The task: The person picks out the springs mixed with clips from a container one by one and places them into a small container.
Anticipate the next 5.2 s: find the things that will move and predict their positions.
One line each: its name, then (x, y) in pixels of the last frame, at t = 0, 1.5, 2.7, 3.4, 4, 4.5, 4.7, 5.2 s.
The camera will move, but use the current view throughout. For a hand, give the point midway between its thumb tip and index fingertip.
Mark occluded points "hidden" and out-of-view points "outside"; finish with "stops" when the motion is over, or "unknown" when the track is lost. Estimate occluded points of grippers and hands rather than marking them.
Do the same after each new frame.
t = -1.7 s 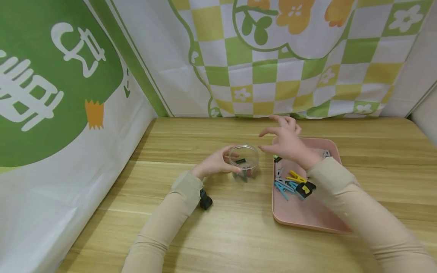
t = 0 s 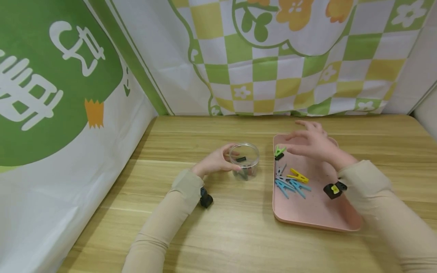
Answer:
small black spring: (279, 156) (279, 156) (282, 158) (285, 147) (276, 139) (261, 140) (258, 140) (250, 145)
right hand: (279, 145) (276, 154) (278, 156) (280, 144) (272, 138) (259, 139) (256, 139) (247, 144)

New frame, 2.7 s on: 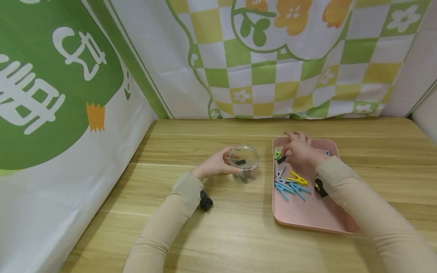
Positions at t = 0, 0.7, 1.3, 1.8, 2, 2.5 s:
small black spring: (281, 160) (284, 149) (275, 141) (260, 142) (257, 142) (249, 147)
right hand: (277, 159) (280, 146) (271, 140) (259, 141) (255, 142) (246, 146)

